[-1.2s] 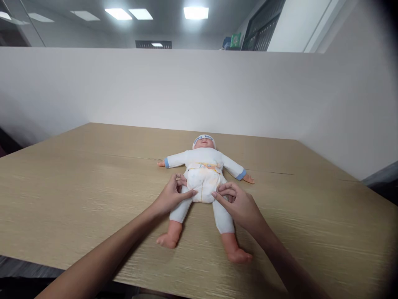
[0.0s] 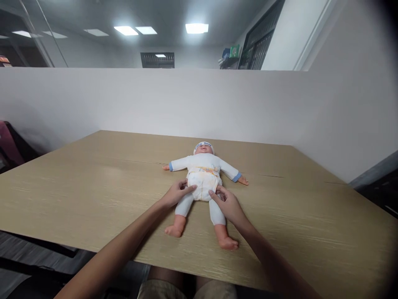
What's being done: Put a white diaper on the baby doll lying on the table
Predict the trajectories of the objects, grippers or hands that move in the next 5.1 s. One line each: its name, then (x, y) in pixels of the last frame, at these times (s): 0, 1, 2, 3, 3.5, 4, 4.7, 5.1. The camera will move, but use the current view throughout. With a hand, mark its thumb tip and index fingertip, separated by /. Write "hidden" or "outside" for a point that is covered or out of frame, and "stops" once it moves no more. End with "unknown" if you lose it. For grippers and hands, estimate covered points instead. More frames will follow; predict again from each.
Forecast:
baby doll in white outfit: (203, 173) (203, 173) outside outside outside outside stops
white diaper: (203, 184) (203, 183) outside outside outside outside stops
left hand: (198, 185)/(196, 186) (187, 167)/(183, 161) outside unknown

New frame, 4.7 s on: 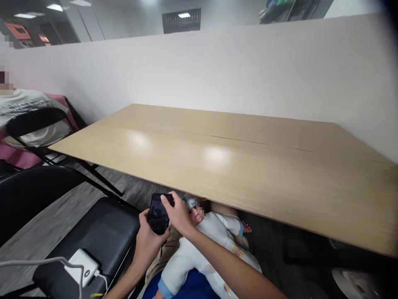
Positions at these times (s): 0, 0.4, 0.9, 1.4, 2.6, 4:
black smartphone: (159, 213) (168, 210) (171, 210) (172, 211) (171, 211) (172, 217)
left hand: (168, 224)/(152, 210) (178, 228)/(162, 204) (176, 225)/(164, 203) (175, 224)/(164, 203) (175, 222)/(165, 204) (162, 216)/(165, 210)
right hand: (162, 195)/(163, 199) (167, 210)/(167, 200) (171, 211)/(170, 199) (172, 211)/(170, 199) (172, 211)/(170, 199) (177, 194)/(168, 203)

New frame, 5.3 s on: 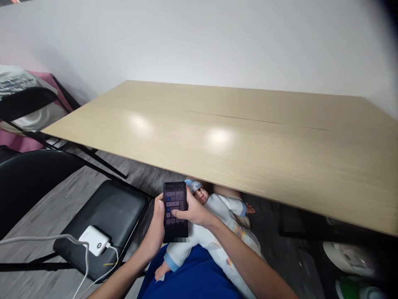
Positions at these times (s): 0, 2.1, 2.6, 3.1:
white diaper: (236, 253) (236, 253) (240, 255) (244, 261)
black smartphone: (175, 212) (125, 207) (128, 209) (128, 209)
left hand: (158, 201)/(168, 193) (125, 200)/(121, 200) (213, 236)/(220, 229) (237, 260)/(235, 244)
right hand: (170, 215)/(175, 189) (255, 231)/(251, 224) (240, 225)/(235, 224) (240, 225)/(232, 216)

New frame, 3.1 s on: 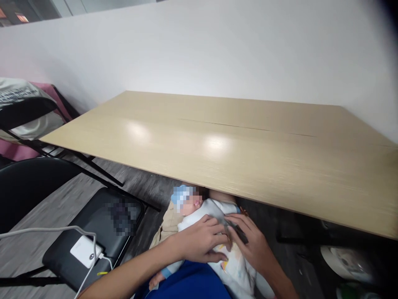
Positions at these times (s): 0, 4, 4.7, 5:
baby doll in white outfit: (218, 241) (204, 232) (201, 229) (219, 239)
white diaper: (234, 262) (249, 212) (249, 212) hidden
left hand: (229, 262)/(228, 246) (246, 261)/(255, 258) unknown
right hand: (232, 227)/(225, 219) (258, 220)/(255, 215) (213, 218)/(205, 209) (251, 215)/(245, 195)

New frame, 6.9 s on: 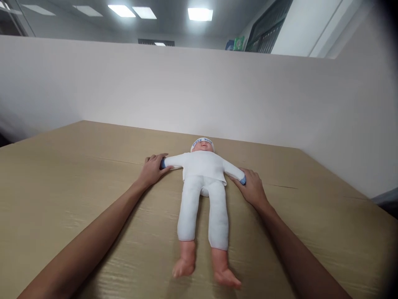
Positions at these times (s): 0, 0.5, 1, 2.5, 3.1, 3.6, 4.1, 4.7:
right hand: (235, 177)/(238, 171) (238, 175)/(241, 166) (238, 181)/(251, 169) unknown

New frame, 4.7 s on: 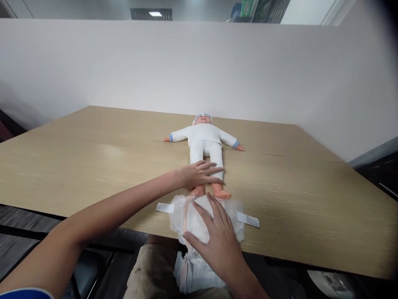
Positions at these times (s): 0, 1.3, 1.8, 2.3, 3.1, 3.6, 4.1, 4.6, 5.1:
baby doll in white outfit: (205, 143) (207, 132) (203, 133) (206, 143) stops
white diaper: (202, 237) hidden (201, 164) (204, 168) (204, 168) (205, 162) (207, 141) (204, 147) (204, 160)
left hand: (195, 183)/(221, 182) (221, 125)/(224, 115) (221, 134)/(225, 123) (202, 160)/(208, 150) (182, 173)/(192, 173) (190, 167)/(192, 166) unknown

